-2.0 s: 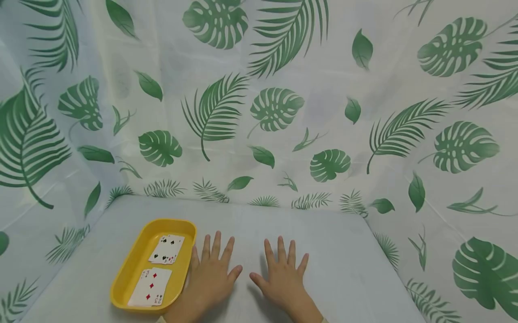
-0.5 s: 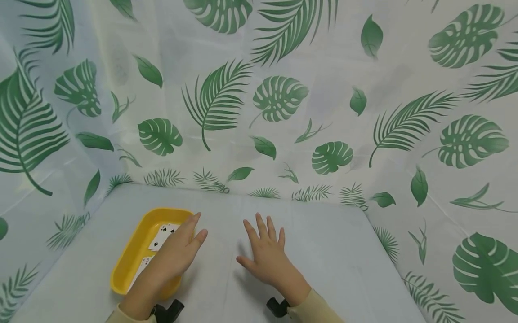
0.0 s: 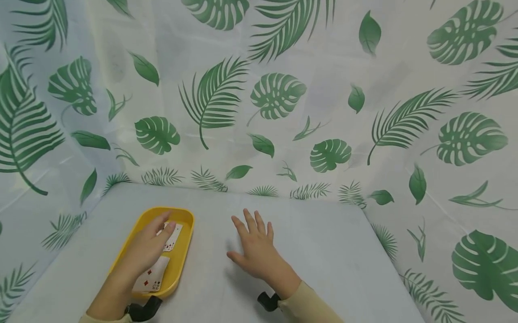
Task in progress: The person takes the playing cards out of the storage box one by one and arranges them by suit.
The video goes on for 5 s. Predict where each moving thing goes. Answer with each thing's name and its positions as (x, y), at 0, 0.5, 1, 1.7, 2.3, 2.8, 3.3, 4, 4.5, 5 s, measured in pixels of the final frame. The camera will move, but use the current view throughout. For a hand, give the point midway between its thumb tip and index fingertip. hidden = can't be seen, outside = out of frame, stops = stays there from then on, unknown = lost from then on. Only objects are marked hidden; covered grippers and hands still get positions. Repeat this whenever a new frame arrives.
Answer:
left hand: (184, 215) (158, 217) (128, 223) (129, 232) (134, 242) (134, 246) stops
right hand: (239, 234) (223, 234) unknown

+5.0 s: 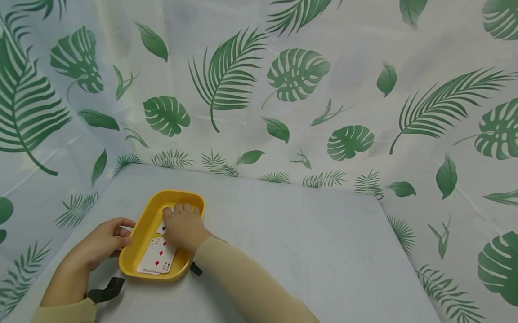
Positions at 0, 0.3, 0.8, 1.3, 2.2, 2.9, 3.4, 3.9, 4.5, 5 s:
four of spades card: (162, 225) (162, 225) (162, 225) (162, 225) (162, 225) (164, 222) (162, 220) (166, 218) (177, 218) (192, 216)
right hand: (175, 222) (176, 222) (175, 222) (175, 222) (175, 222) (172, 220) (166, 218) (169, 216) (182, 214) (196, 214)

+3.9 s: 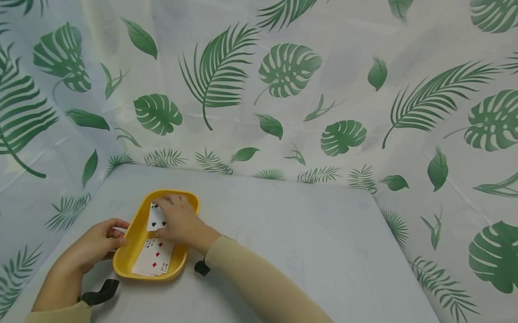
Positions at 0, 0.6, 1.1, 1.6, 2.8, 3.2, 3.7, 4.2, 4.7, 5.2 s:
four of spades card: (158, 217) (170, 216) (185, 214) (199, 213) (214, 215) (216, 216) stops
right hand: (163, 215) (176, 214) (190, 213) (206, 212) (222, 212) (224, 212) (227, 214) (221, 211) (199, 204) (174, 216)

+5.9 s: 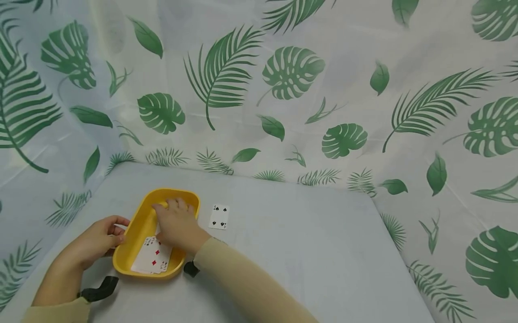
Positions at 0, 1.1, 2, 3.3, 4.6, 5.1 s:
seven of hearts card: (159, 228) (158, 226) (160, 220) (200, 214) (240, 219) (241, 220)
right hand: (164, 220) (166, 221) (164, 217) (203, 210) (246, 215) (247, 216)

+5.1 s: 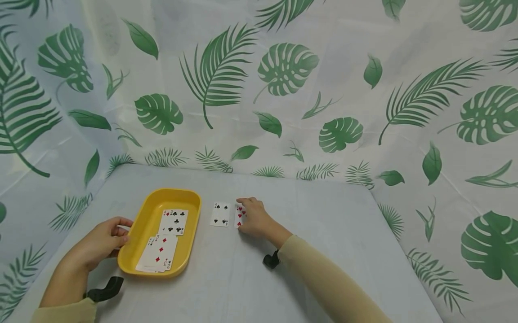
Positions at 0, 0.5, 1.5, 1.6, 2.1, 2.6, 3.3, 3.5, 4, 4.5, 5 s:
five of clubs card: (176, 222) (176, 222) (176, 222) (176, 222) (176, 222) (165, 224) stops
right hand: (247, 212) (231, 213) (181, 222) (178, 224) (171, 223) (173, 223) (176, 222) (176, 222) (177, 221) (171, 219) (165, 222)

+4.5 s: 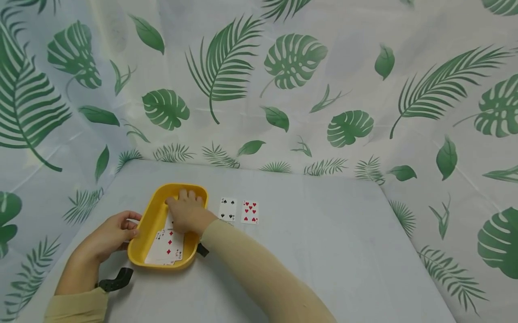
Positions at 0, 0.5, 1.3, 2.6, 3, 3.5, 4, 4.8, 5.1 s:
five of clubs card: (171, 220) (169, 219) (175, 219) (250, 215) (266, 217) (270, 217) (269, 216) (269, 214) (271, 211)
right hand: (178, 214) (173, 217) (183, 214) (257, 210) (272, 213) (276, 214) (276, 213) (276, 211) (271, 212)

